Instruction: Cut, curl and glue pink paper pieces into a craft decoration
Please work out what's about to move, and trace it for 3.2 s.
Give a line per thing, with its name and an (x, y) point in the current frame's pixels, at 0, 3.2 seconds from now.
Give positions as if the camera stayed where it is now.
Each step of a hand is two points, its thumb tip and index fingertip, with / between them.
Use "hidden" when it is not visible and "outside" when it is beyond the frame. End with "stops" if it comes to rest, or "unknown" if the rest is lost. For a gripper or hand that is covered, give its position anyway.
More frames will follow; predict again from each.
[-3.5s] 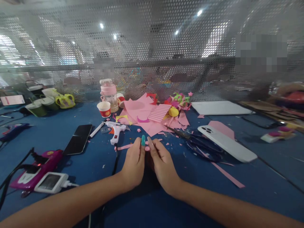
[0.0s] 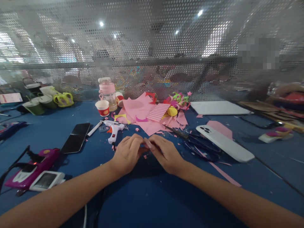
pink paper with black stripes: (158, 112) (149, 119)
left hand: (148, 146)/(146, 146) (146, 112)/(144, 116)
right hand: (149, 144)/(147, 150) (154, 127)/(149, 118)

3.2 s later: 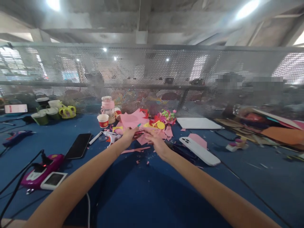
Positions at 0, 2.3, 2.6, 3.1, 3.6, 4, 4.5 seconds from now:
pink paper with black stripes: (142, 130) (127, 129) (130, 134) (136, 146) (134, 138) (129, 140) (123, 137)
blue-handled scissors: (179, 149) (179, 149) (179, 149) (179, 149) (179, 149) (179, 149) (172, 146)
left hand: (140, 125)/(139, 128) (122, 139)/(119, 131) (124, 140)/(119, 133) (130, 148)/(131, 140) (131, 146)/(126, 137) (132, 148)/(132, 145) (128, 145)/(129, 143)

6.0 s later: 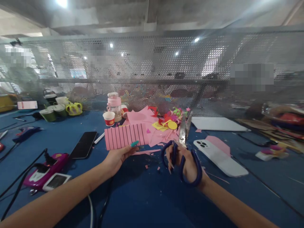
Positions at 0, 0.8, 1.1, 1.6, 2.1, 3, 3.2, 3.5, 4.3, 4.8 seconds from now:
pink paper with black stripes: (126, 136) (130, 115) (136, 117) (143, 117) (143, 119) stops
blue-handled scissors: (182, 151) (163, 150) (171, 150) (173, 146) stops
left hand: (132, 145)/(133, 138) (142, 126)/(132, 113) (149, 126)/(140, 114) (154, 127)/(145, 115) (154, 128)/(146, 116) (156, 128)/(148, 118) unknown
right hand: (177, 142)/(170, 153) (155, 144)/(153, 157) (161, 145)/(158, 155) (163, 143)/(161, 153) (165, 142)/(162, 153) (166, 143)/(163, 154) (167, 143)/(164, 154) (167, 144)/(166, 156) (168, 147)/(166, 156) (168, 148)/(165, 157)

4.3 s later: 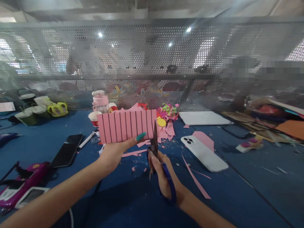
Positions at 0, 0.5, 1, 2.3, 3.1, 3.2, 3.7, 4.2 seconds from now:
pink paper with black stripes: (127, 126) (127, 126) (127, 126) (128, 128) (136, 120) stops
blue-handled scissors: (156, 156) (156, 156) (156, 156) (158, 156) (160, 153) stops
left hand: (141, 136)/(137, 125) (141, 135)/(136, 124) (139, 136)/(135, 126) (142, 138)/(139, 127) (128, 124)/(121, 110) (128, 125)/(114, 102) (126, 128)/(127, 113) (128, 128)/(129, 112)
right hand: (151, 154)/(149, 163) (151, 154)/(149, 164) (152, 154)/(150, 165) (153, 154)/(150, 162) (154, 149)/(153, 159) (155, 148)/(152, 158) (154, 148)/(152, 158) (157, 147)/(153, 156)

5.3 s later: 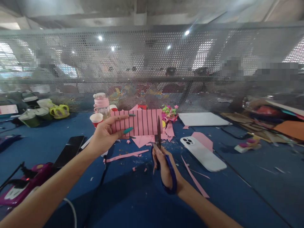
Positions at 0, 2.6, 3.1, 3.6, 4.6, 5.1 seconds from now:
pink paper with black stripes: (136, 122) (124, 132) (124, 132) (125, 132) (128, 136) (128, 135)
blue-handled scissors: (161, 151) (153, 157) (153, 156) (153, 156) (155, 155) (155, 154)
left hand: (128, 130)/(129, 116) (117, 142)/(115, 127) (117, 142)/(115, 127) (117, 142)/(115, 127) (120, 145)/(119, 129) (121, 145)/(119, 130)
right hand: (155, 147)/(153, 157) (147, 154)/(147, 165) unknown

